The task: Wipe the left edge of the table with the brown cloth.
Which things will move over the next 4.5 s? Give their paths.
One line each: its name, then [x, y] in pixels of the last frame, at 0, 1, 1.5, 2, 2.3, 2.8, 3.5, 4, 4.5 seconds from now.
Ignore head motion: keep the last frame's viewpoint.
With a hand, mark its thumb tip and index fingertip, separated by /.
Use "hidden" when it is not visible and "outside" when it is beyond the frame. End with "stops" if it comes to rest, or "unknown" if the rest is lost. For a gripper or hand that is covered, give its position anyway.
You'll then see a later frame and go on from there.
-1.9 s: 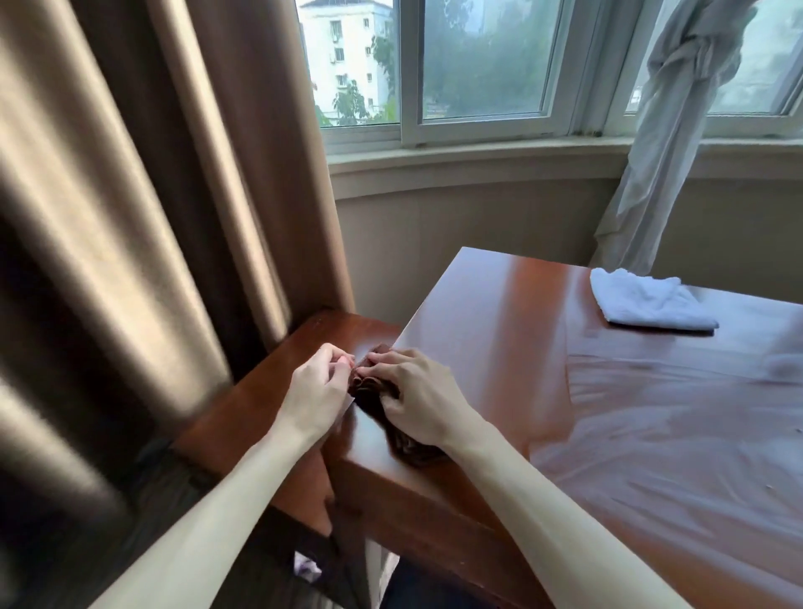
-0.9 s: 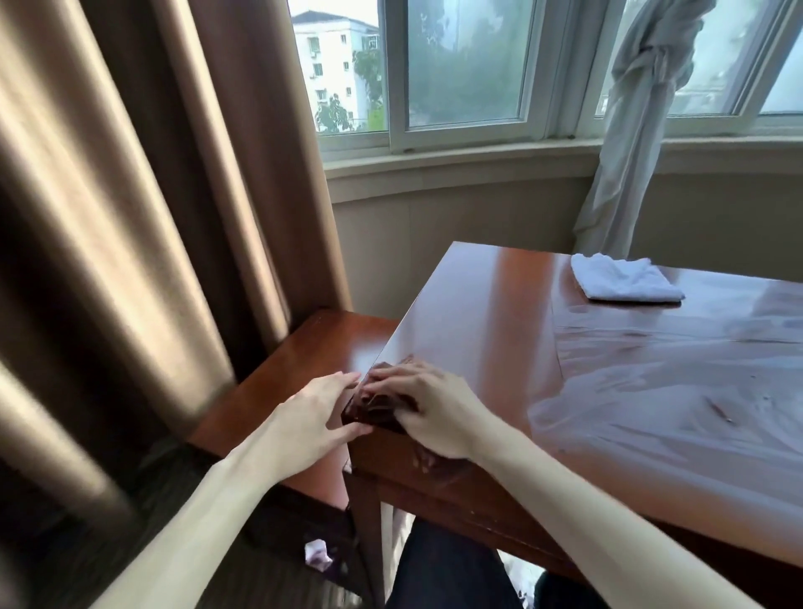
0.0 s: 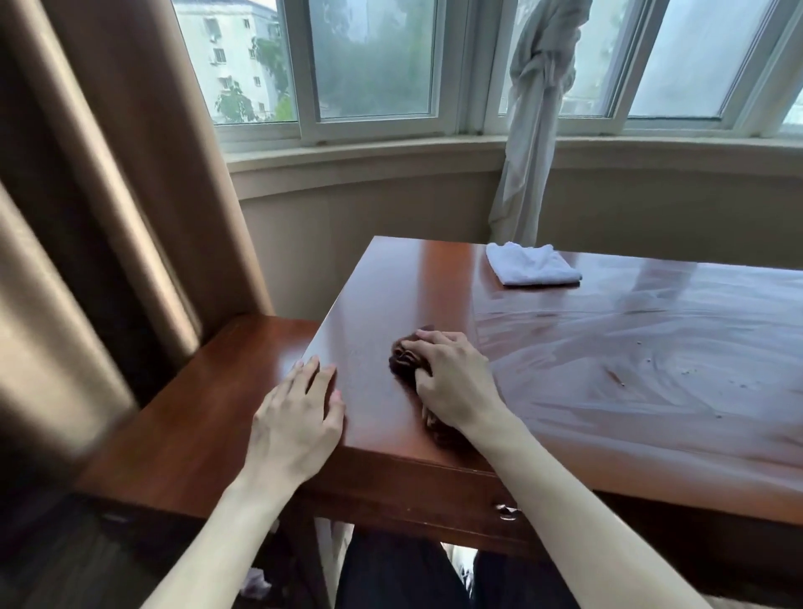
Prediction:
brown cloth: [420, 383] [422, 311] [433, 255] [433, 340] [442, 278] [433, 285] [435, 252] [360, 316] [382, 402]
left hand: [335, 394]/[331, 371] [380, 304]/[367, 290] [380, 297]/[370, 279] [380, 304]/[372, 288] [383, 296]/[377, 281] [383, 299]/[374, 282] [380, 295]/[368, 277] [332, 282]/[326, 275] [324, 437]/[301, 372]
right hand: [421, 370]/[399, 343] [418, 293]/[410, 281] [435, 245]/[430, 245] [434, 322]/[419, 301] [442, 266]/[436, 260] [435, 270]/[425, 262] [432, 244]/[421, 239] [354, 297]/[328, 295] [384, 379]/[344, 361]

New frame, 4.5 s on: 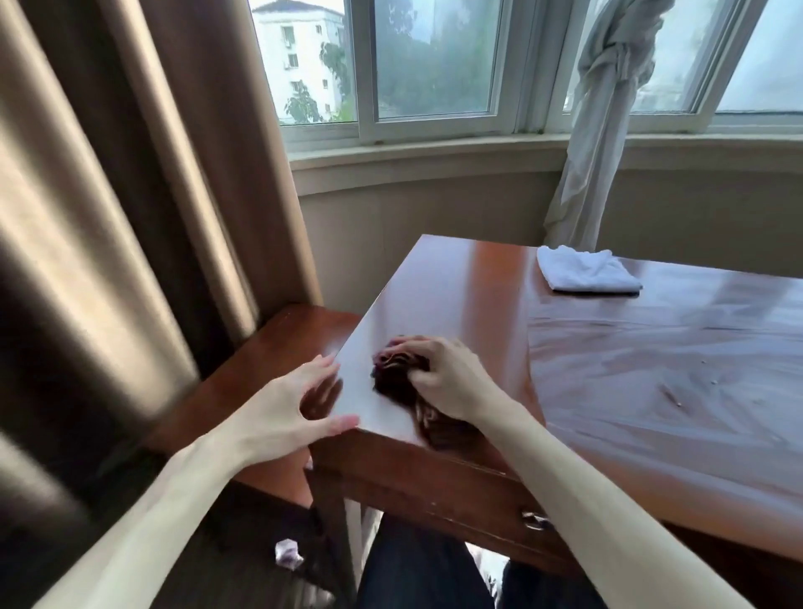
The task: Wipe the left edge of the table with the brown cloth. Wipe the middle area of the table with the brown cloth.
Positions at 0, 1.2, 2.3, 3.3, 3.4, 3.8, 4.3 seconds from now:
brown cloth: [414, 396] [518, 358] [509, 330] [510, 328] [521, 308] [523, 261] [513, 347]
folded white cloth: [586, 272] [586, 272] [469, 255] [457, 248] stops
left hand: [356, 422]/[340, 360] [511, 278]/[512, 275] [451, 272]/[461, 253] [439, 301]/[429, 286] [440, 300]/[428, 284] [441, 295]/[430, 281] [440, 303]/[429, 285]
right hand: [417, 374]/[381, 353] [517, 338]/[489, 319] [510, 313]/[485, 295] [514, 313]/[492, 295] [524, 290]/[504, 276] [525, 249]/[514, 244] [519, 336]/[485, 314]

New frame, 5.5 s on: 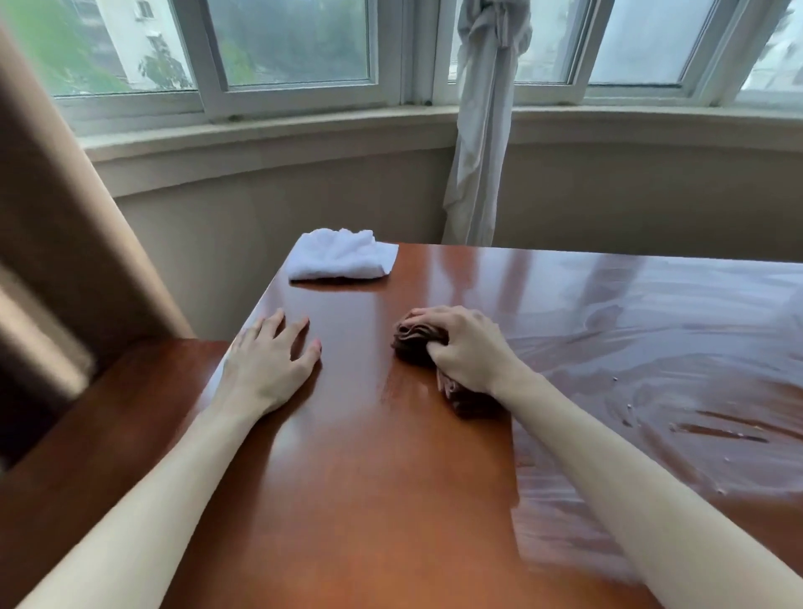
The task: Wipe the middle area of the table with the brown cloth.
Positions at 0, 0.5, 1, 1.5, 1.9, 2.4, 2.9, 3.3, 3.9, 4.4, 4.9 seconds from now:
brown cloth: [439, 367] [455, 263] [309, 496] [233, 521] [272, 581] [459, 477] [470, 405] [481, 288] [473, 340] [445, 285] [452, 306]
left hand: [313, 342]/[302, 319] [319, 339]/[304, 318] [292, 381]/[291, 367] [143, 576]/[141, 504] [219, 506]/[225, 456] [278, 515]/[271, 452] [366, 417]/[358, 380] [407, 329]/[395, 302] [407, 329]/[396, 303] [396, 320]/[394, 299] [396, 325]/[393, 303]
right hand: [438, 345]/[405, 324] [454, 253]/[444, 247] [310, 477]/[305, 451] [235, 504]/[202, 477] [292, 571]/[245, 523] [463, 449]/[431, 406] [481, 380]/[460, 352] [487, 275]/[471, 266] [476, 323]/[460, 301] [445, 268]/[431, 259] [456, 289]/[450, 289]

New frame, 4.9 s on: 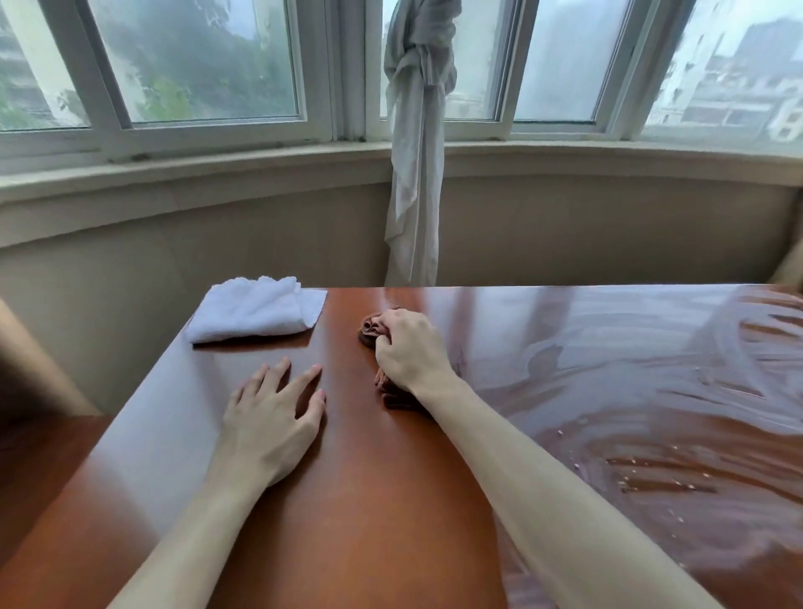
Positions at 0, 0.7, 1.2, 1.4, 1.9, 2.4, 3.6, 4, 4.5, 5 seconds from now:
brown cloth: [385, 359] [429, 318] [434, 421] [443, 488] [427, 306] [439, 456] [490, 551] [487, 555] outside [509, 543]
left hand: [318, 393]/[316, 363] [324, 395]/[317, 362] [324, 397]/[315, 367] [324, 400]/[313, 368] [323, 397]/[316, 366] [308, 420]/[307, 392] outside/[311, 607] outside outside/[311, 608] outside/[312, 603]
right hand: [388, 341]/[383, 339] [425, 302]/[420, 281] [433, 395]/[414, 364] [438, 451]/[414, 406] [426, 290]/[416, 279] [441, 430]/[414, 396] [505, 523]/[470, 475] [490, 530]/[464, 480] outside/[463, 566] [519, 517]/[488, 476]

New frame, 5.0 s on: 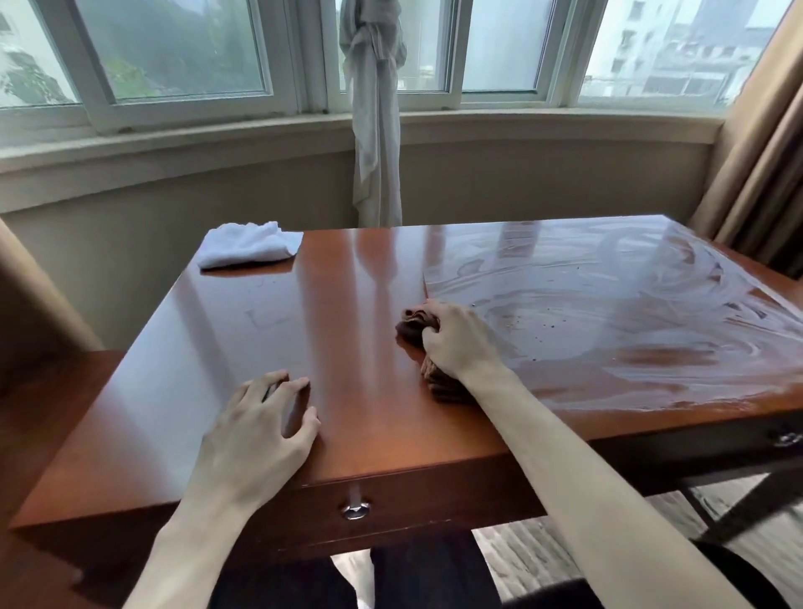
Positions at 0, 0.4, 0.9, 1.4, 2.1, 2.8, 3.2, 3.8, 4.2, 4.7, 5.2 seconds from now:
brown cloth: [429, 354] [403, 328] [407, 237] [412, 324] [414, 238] [436, 351] [423, 255] [423, 306] [431, 314] [427, 234] [446, 356]
left hand: [314, 410]/[307, 379] [352, 306]/[342, 291] [351, 286]/[339, 267] [350, 293]/[339, 276] [350, 286]/[339, 272] [348, 293]/[336, 279] [348, 291]/[338, 279] [346, 295]/[337, 280] [347, 292]/[337, 281] [349, 289]/[341, 272] [347, 295]/[340, 279]
right hand: [432, 334]/[417, 320] [397, 310]/[389, 284] [404, 223]/[405, 228] [407, 308]/[397, 291] [412, 227]/[407, 226] [433, 329]/[416, 312] [427, 241]/[422, 244] [423, 287]/[415, 284] [430, 294]/[422, 287] [429, 226]/[426, 228] [441, 337]/[424, 315]

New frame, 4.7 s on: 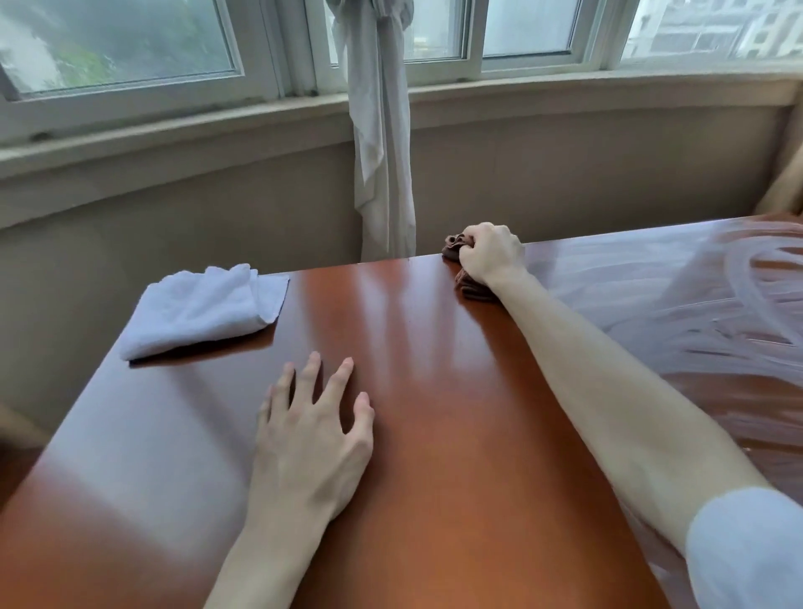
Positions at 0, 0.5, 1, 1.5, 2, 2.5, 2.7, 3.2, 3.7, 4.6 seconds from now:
brown cloth: [467, 267] [559, 562] [466, 283] [393, 346] [388, 352] [495, 358] [481, 282] [528, 455] [597, 560] outside
left hand: [363, 399]/[348, 356] [361, 409]/[346, 369] [362, 403]/[348, 360] [363, 403]/[349, 355] [362, 402]/[348, 360] [369, 409]/[352, 365] [373, 402]/[352, 358] [368, 412]/[342, 375] outside/[501, 595] outside/[499, 600]
right hand: [470, 256]/[465, 258] [546, 520]/[507, 469] [472, 264]/[466, 265] [387, 331]/[355, 318] [388, 336]/[367, 318] [499, 334]/[480, 324] [475, 264]/[468, 260] [530, 428]/[489, 388] [601, 530]/[541, 476] outside

